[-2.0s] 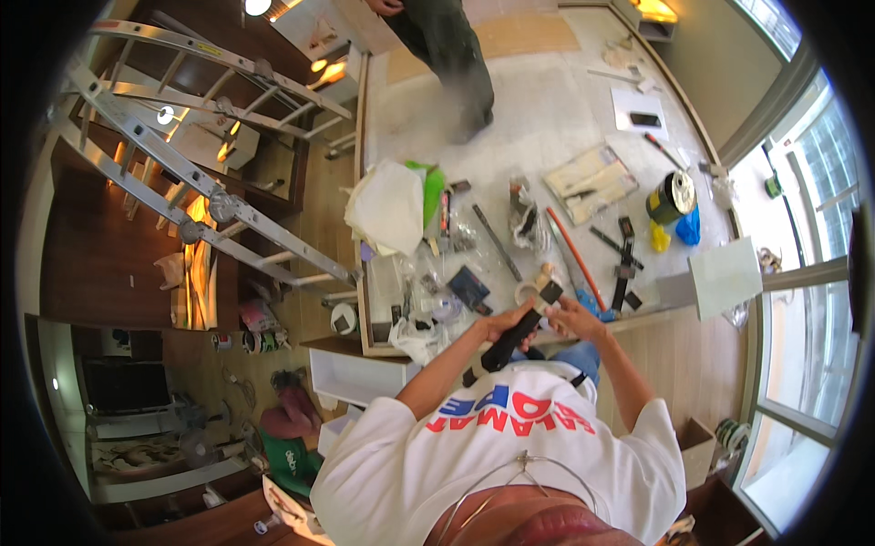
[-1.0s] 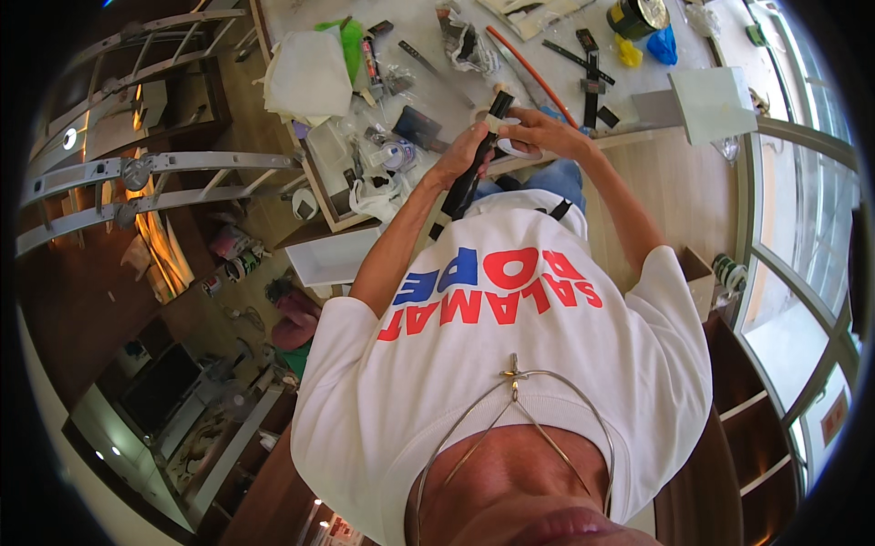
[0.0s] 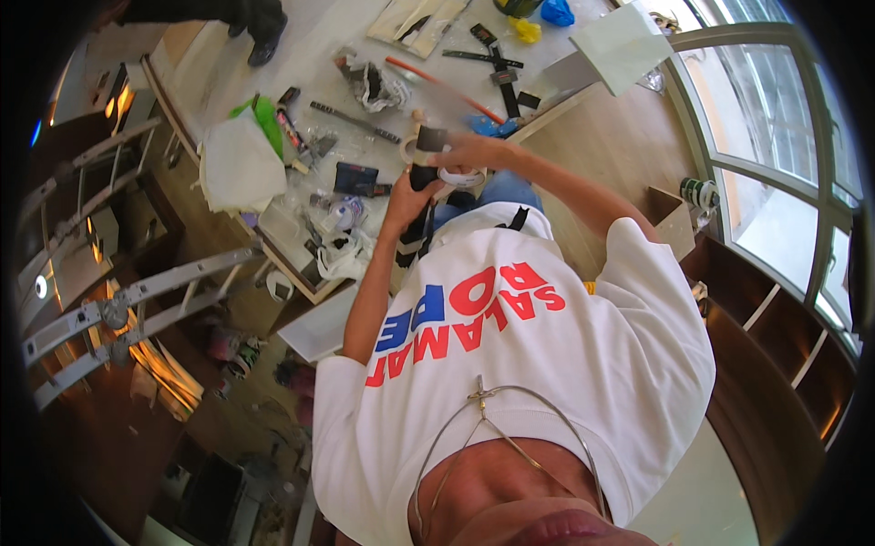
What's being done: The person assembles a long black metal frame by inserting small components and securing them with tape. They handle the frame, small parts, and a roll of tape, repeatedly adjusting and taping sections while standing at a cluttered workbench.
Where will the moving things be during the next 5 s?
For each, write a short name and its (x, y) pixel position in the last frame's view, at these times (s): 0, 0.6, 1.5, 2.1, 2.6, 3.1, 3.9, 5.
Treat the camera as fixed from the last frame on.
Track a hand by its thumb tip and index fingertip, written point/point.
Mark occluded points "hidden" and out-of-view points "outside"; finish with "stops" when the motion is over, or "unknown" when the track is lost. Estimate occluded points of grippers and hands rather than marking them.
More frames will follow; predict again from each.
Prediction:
long black metal frame bundle: (421, 191) (417, 186) (429, 157) (447, 153) (450, 173) (438, 167) (420, 168) (415, 166)
roll of masking tape: (461, 173) (448, 157) (426, 119) (424, 119) (421, 149) (423, 144) (427, 136) (467, 118)
left hand: (442, 183)/(433, 175) (421, 158)/(434, 161) (390, 142)/(427, 136) (400, 137)/(421, 129) (401, 182)/(411, 165) (401, 191)/(412, 167) (466, 163)/(465, 148) (403, 153)/(419, 148)
right hand: (435, 168)/(442, 166) (430, 148)/(440, 147) (398, 137)/(420, 129) (393, 123)/(413, 124) (382, 161)/(398, 161) (396, 147)/(400, 155) (391, 172)/(356, 161) (480, 140)/(448, 115)

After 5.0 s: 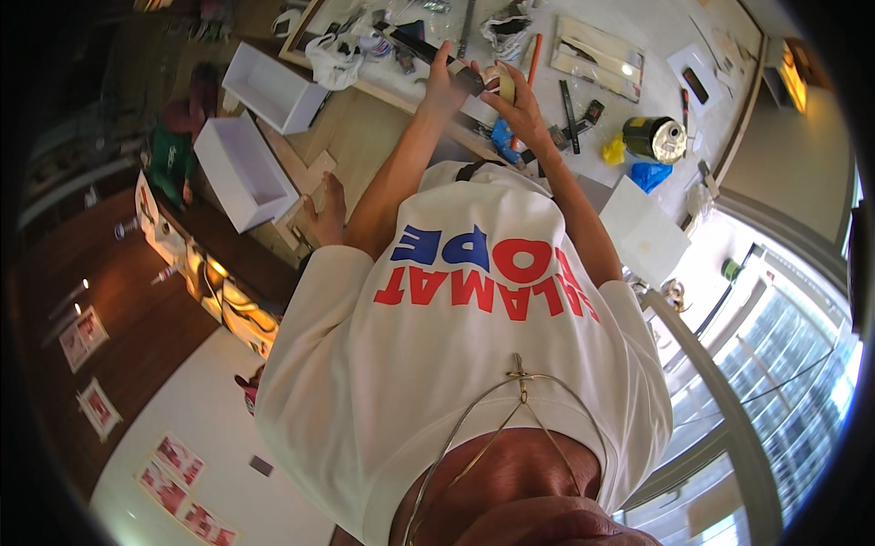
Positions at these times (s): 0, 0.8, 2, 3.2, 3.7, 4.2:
long black metal frame bundle: (437, 59) (565, 125) (588, 114) (529, 55) (498, 46) (486, 48)
roll of masking tape: (500, 82) (581, 97) (625, 141) (629, 165) (613, 164) (633, 134)
left hand: (446, 43)/(456, 58) (549, 133)/(536, 104) (592, 147)/(603, 121) (555, 97)/(590, 82) (537, 96)/(561, 89) (540, 98)/(569, 87)
right hand: (484, 99)/(497, 67) (564, 117)/(578, 63) (652, 120)/(652, 103) (626, 94)/(643, 44) (589, 102)/(594, 57) (586, 102)/(586, 60)

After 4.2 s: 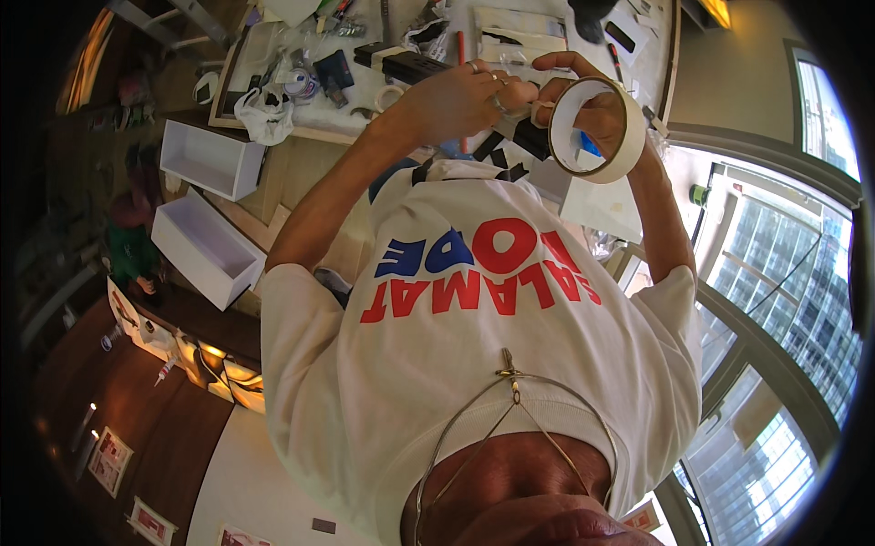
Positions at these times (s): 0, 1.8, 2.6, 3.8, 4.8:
long black metal frame bundle: (432, 75) (456, 24) (445, 74) (379, 33) (522, 154)
roll of masking tape: (596, 130) (542, 62) (466, 83) (415, 97) hidden
left hand: (496, 113)/(524, 96) (468, 41)/(452, 26) (447, 52)/(455, 41) (399, 39)/(376, 35) (533, 112)/(536, 109)
right hand: (547, 111)/(534, 65) (578, 27)/(537, 13) (455, 48)/(449, 61) (396, 56)/(395, 66) (548, 100)/(544, 88)

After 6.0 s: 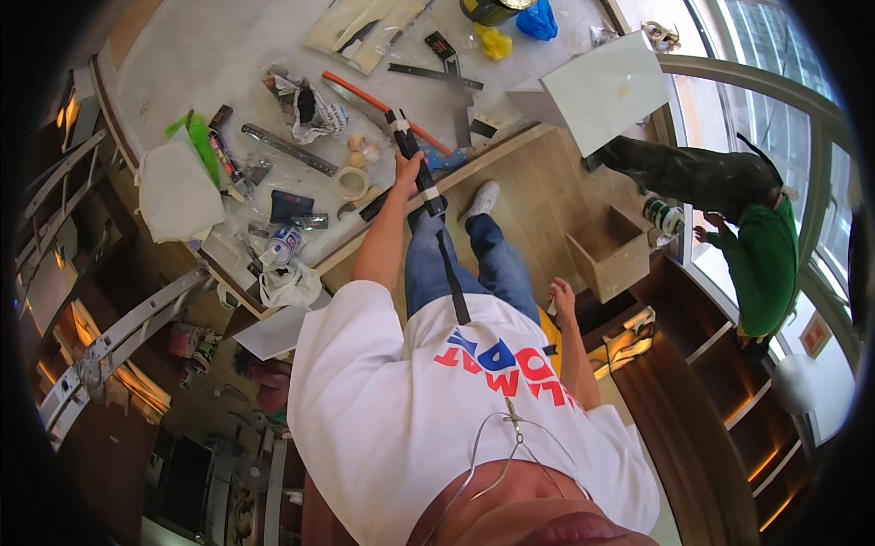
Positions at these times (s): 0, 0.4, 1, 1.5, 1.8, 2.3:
long black metal frame bundle: (414, 161) (423, 118) (450, 101) stops
roll of masking tape: hidden hidden hidden (655, 183) (666, 115) (603, 86)
left hand: (424, 152)/(415, 150) (422, 116)/(410, 113) (514, 191)/(506, 184) (656, 192)/(650, 184) (666, 137)/(660, 129) (612, 102)/(607, 90)
right hand: (552, 284)/(553, 277) (560, 291)/(561, 278) (620, 234)/(625, 219) (647, 197)/(665, 174) (686, 173)/(696, 158) (717, 146)/(715, 132)

